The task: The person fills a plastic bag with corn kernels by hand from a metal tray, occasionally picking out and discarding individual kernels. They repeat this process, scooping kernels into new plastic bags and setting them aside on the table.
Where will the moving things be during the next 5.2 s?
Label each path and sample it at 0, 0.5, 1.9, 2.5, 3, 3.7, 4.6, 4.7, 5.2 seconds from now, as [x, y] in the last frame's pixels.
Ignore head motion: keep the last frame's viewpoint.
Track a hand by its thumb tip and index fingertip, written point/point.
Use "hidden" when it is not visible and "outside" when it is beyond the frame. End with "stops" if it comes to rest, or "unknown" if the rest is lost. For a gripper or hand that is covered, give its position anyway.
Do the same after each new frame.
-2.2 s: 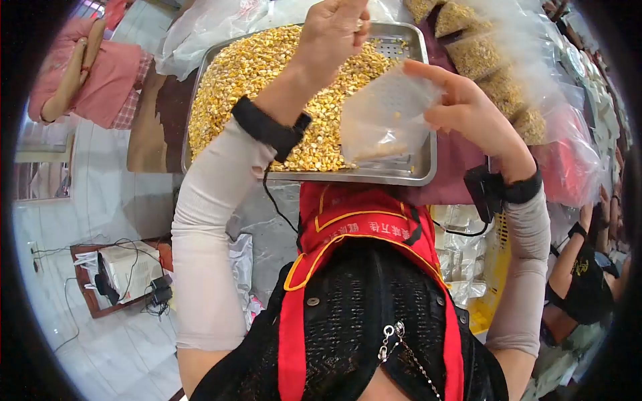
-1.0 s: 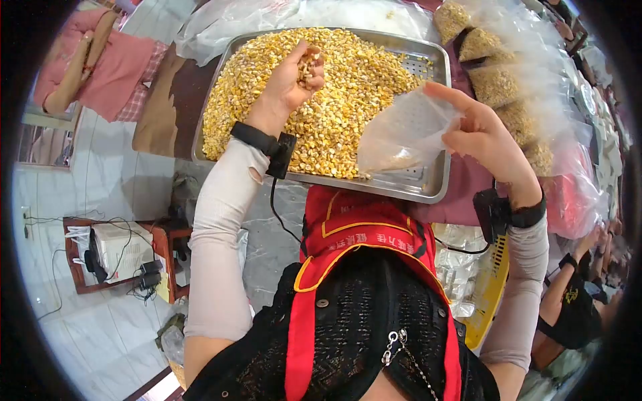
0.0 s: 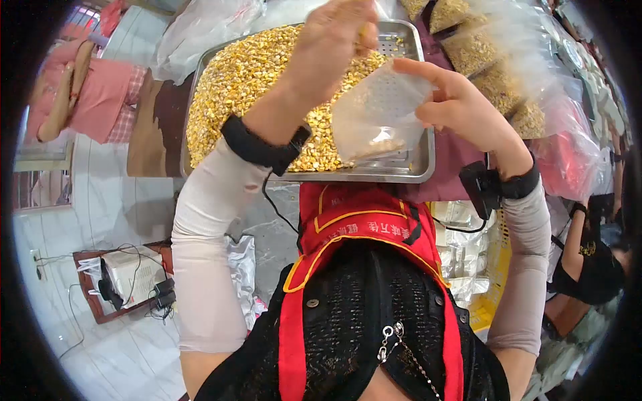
handful of yellow corn kernels: [361, 38] hidden [379, 59] hidden hidden [303, 43] [379, 49] [358, 53] [303, 67]
left hand: outside/[371, 16] [316, 100]/[313, 92] [393, 25]/[397, 36] [318, 20]/[318, 38] [322, 114]/[315, 107] [305, 8]/[317, 16] [395, 39]/[394, 40] [338, 27]/[346, 27] [319, 108]/[318, 101]
right hand: [424, 112]/[396, 65] [444, 119]/[416, 69] [416, 113]/[390, 68] [436, 116]/[409, 71] [433, 117]/[404, 71] [412, 108]/[384, 67] [420, 113]/[392, 70] [426, 116]/[396, 71] [423, 115]/[390, 70]

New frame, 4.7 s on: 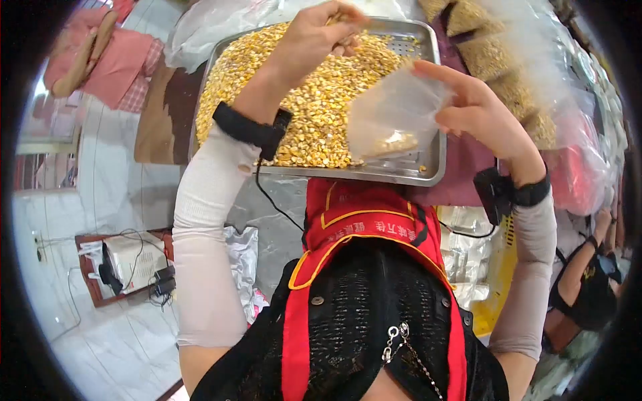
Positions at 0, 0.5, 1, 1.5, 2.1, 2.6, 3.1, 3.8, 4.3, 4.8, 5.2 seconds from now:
handful of yellow corn kernels: [377, 52] [319, 62] [287, 71] [372, 35] hidden hidden hidden [285, 67] [379, 59] [407, 88] [364, 78]
left hand: [358, 24]/[366, 24] [333, 104]/[332, 97] [282, 51]/[292, 54] outside/[388, 4] [427, 64]/[430, 60] [301, 59]/[305, 54] [327, 115]/[329, 105] [270, 46]/[289, 46] [390, 20]/[399, 28] [417, 71]/[417, 69] [337, 35]/[342, 37]
right hand: [442, 120]/[414, 72] [439, 119]/[409, 71] [431, 118]/[401, 72] [428, 110]/[403, 64] [429, 114]/[406, 72] [456, 120]/[430, 73] [450, 118]/[424, 72] [437, 116]/[410, 67] [425, 110]/[399, 66] [430, 113]/[404, 73] [444, 116]/[413, 69]

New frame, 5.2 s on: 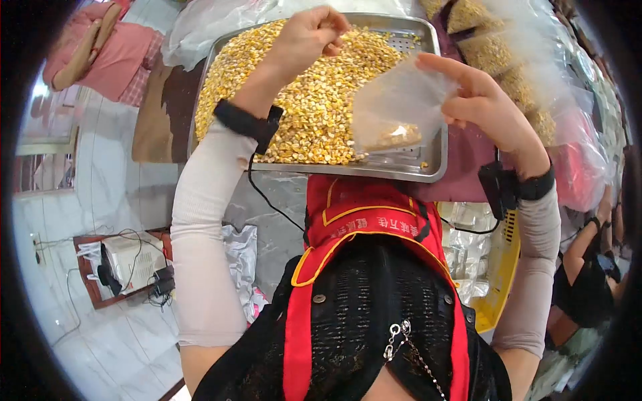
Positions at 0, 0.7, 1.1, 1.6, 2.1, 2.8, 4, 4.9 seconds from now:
clear plastic bag: [398, 110] [393, 110] [380, 111] [384, 114] [394, 120] [394, 110] [386, 118] [400, 107]
handful of yellow corn kernels: [369, 74] [313, 67] [291, 66] [409, 39] hidden hidden [409, 39] [325, 57]
left hand: [341, 31]/[346, 33] [327, 79]/[321, 78] [291, 44]/[299, 49] [430, 49]/[423, 48] [431, 64]/[431, 67] [334, 108]/[330, 99] [430, 44]/[433, 51] [336, 96]/[333, 88]
right hand: [449, 112]/[418, 65] [445, 110]/[418, 63] [434, 109]/[404, 64] [431, 108]/[405, 68] [439, 113]/[414, 76] [449, 108]/[422, 67] [431, 107]/[404, 66] [455, 104]/[430, 62]

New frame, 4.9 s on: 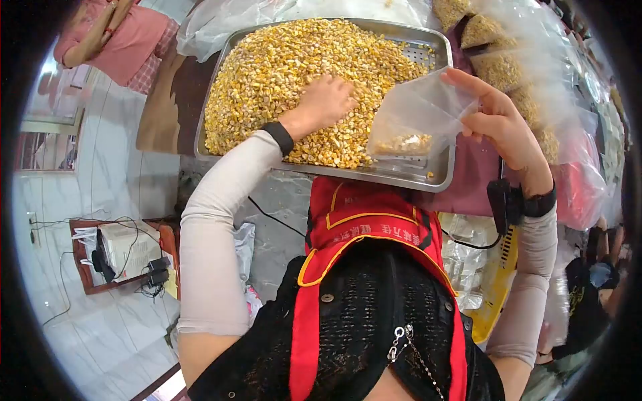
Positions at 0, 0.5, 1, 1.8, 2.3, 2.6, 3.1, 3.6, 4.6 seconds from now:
clear plastic bag: [416, 117] [407, 117] [403, 115] [419, 117] [416, 113] [411, 116] [405, 122] [413, 128] [431, 82]
handful of yellow corn kernels: [345, 61] [318, 67] [363, 36] hidden hidden [330, 79] [439, 59] [446, 80] hidden
left hand: [350, 101]/[347, 92] [327, 54]/[324, 60] [370, 2]/[375, 18] [392, 33]/[382, 41] [366, 134]/[365, 125] [344, 72]/[343, 76] [464, 65]/[457, 70] [453, 89]/[450, 76] [348, 108]/[342, 99]
right hand: [469, 118]/[448, 76] [459, 116]/[435, 72] [451, 116]/[426, 71] [464, 121]/[443, 74] [470, 115]/[449, 73] [465, 116]/[441, 71] [451, 116]/[430, 78] [457, 118]/[437, 85] [487, 84]/[470, 47]

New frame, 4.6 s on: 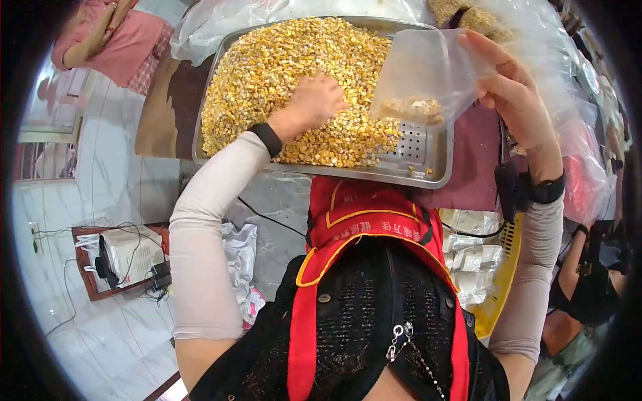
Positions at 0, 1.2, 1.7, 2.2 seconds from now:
clear plastic bag: [425, 78] [398, 90] [404, 97] [429, 67]
handful of yellow corn kernels: hidden [431, 17] [432, 47] hidden
left hand: [343, 106]/[338, 97] [460, 17]/[451, 23] [439, 58]/[439, 45] [333, 57]/[333, 56]
right hand: [482, 78]/[464, 40] [441, 78]/[422, 43] [447, 82]/[426, 51] [487, 67]/[468, 28]

